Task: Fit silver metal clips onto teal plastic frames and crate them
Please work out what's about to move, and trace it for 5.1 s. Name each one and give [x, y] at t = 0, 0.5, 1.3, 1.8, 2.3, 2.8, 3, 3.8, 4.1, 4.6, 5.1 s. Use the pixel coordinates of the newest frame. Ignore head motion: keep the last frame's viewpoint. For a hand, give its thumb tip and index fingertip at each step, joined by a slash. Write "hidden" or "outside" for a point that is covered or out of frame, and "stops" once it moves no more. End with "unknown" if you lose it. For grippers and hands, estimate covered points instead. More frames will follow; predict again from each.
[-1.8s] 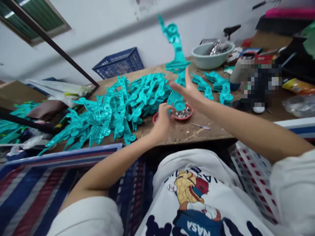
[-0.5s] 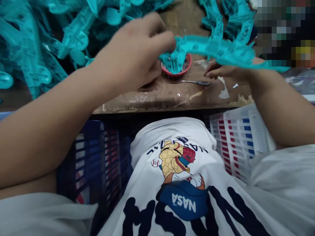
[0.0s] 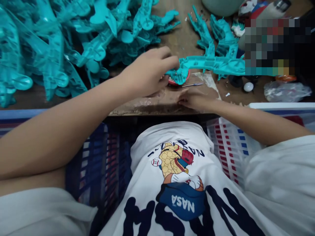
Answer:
teal plastic frame: [180, 69] [171, 102] [168, 101] [164, 102] [161, 101] [174, 98] [174, 99] [161, 100] stops
small thin screwdriver: [193, 85] [188, 80] hidden hidden hidden hidden hidden [195, 77] stops
left hand: [163, 79]/[177, 71] [162, 104]/[170, 104] [158, 102]/[165, 104] [155, 105]/[162, 105] [177, 89]/[182, 84] [170, 107]/[175, 101] [168, 110]/[173, 102] unknown
right hand: [179, 103]/[177, 107] [188, 76]/[189, 76] [175, 69]/[176, 70] [178, 75]/[182, 69] [168, 75]/[173, 76] [177, 91]/[183, 88] [176, 98]/[181, 91] [174, 102]/[181, 97] [174, 94]/[181, 90] [168, 83]/[164, 76] [170, 83]/[167, 85]

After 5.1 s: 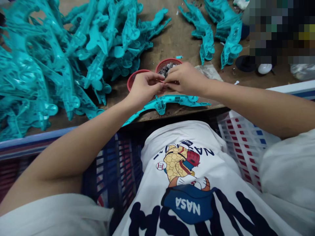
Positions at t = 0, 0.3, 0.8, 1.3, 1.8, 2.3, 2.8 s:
teal plastic frame: [160, 104] [172, 99] stops
small thin screwdriver: [192, 73] [192, 73] [192, 73] [189, 75] [181, 90] hidden hidden
left hand: [168, 87]/[166, 82] [168, 106]/[171, 103] [168, 106]/[171, 105] [166, 103]/[167, 103] [164, 103]/[167, 94] [164, 103]/[171, 95] [165, 103]/[170, 98]
right hand: [164, 85]/[163, 88] [174, 94]/[172, 94] [174, 97]/[171, 99] [195, 76]/[191, 77] [190, 92]/[191, 92] [183, 99]/[182, 98] [184, 97]/[185, 97]

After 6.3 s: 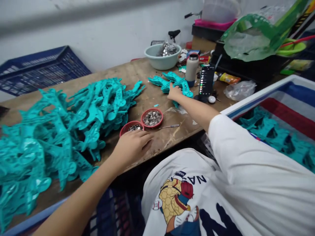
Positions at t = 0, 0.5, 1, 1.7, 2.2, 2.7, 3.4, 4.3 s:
teal plastic frame: hidden hidden [74, 67] [130, 66] [161, 147] [159, 143] stops
left hand: [151, 137]/[153, 138] [113, 116]/[107, 114] [82, 77]/[79, 77] [138, 120]/[142, 100] [153, 149]/[161, 144] [155, 148]/[158, 147] [141, 137]/[144, 137] [140, 129]/[142, 129]
right hand: [171, 98]/[174, 82] [161, 112]/[158, 105] [155, 105]/[150, 102] [153, 93]/[147, 90] [172, 126]/[177, 127] [156, 117]/[158, 117] [157, 123]/[157, 121] [168, 135]/[170, 133]

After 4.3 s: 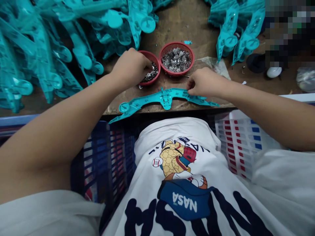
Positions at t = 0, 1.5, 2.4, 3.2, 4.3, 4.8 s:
teal plastic frame: [166, 98] [180, 95] [170, 93] [173, 95] [172, 94] [176, 94]
small thin screwdriver: hidden hidden hidden hidden [184, 73] [190, 79]
left hand: [150, 69]/[151, 71] [174, 103]/[179, 99] [165, 97]/[172, 87] [168, 97]/[172, 94] [166, 97]/[172, 94] [173, 92]/[181, 88]

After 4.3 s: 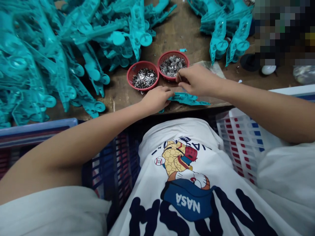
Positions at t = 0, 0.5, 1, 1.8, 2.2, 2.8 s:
teal plastic frame: [171, 98] [174, 97] outside [213, 12] [212, 11] [186, 32]
small thin screwdriver: [180, 77] [186, 82] [191, 86] stops
left hand: [166, 101]/[171, 97] [172, 95]/[178, 91] [147, 53]/[148, 28] [167, 34]/[163, 38] [148, 36]/[143, 32] [162, 40]/[164, 42]
right hand: [178, 88]/[176, 86] [183, 100]/[169, 85] [209, 37]/[221, 19] [215, 37]/[222, 26] [213, 42]/[220, 22] [195, 61]/[196, 40]

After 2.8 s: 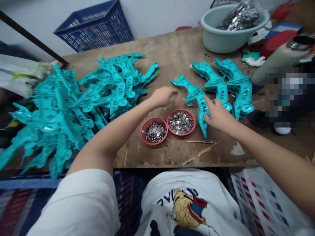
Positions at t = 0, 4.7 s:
left hand: [174, 97]/[176, 96] [157, 129]/[169, 129]

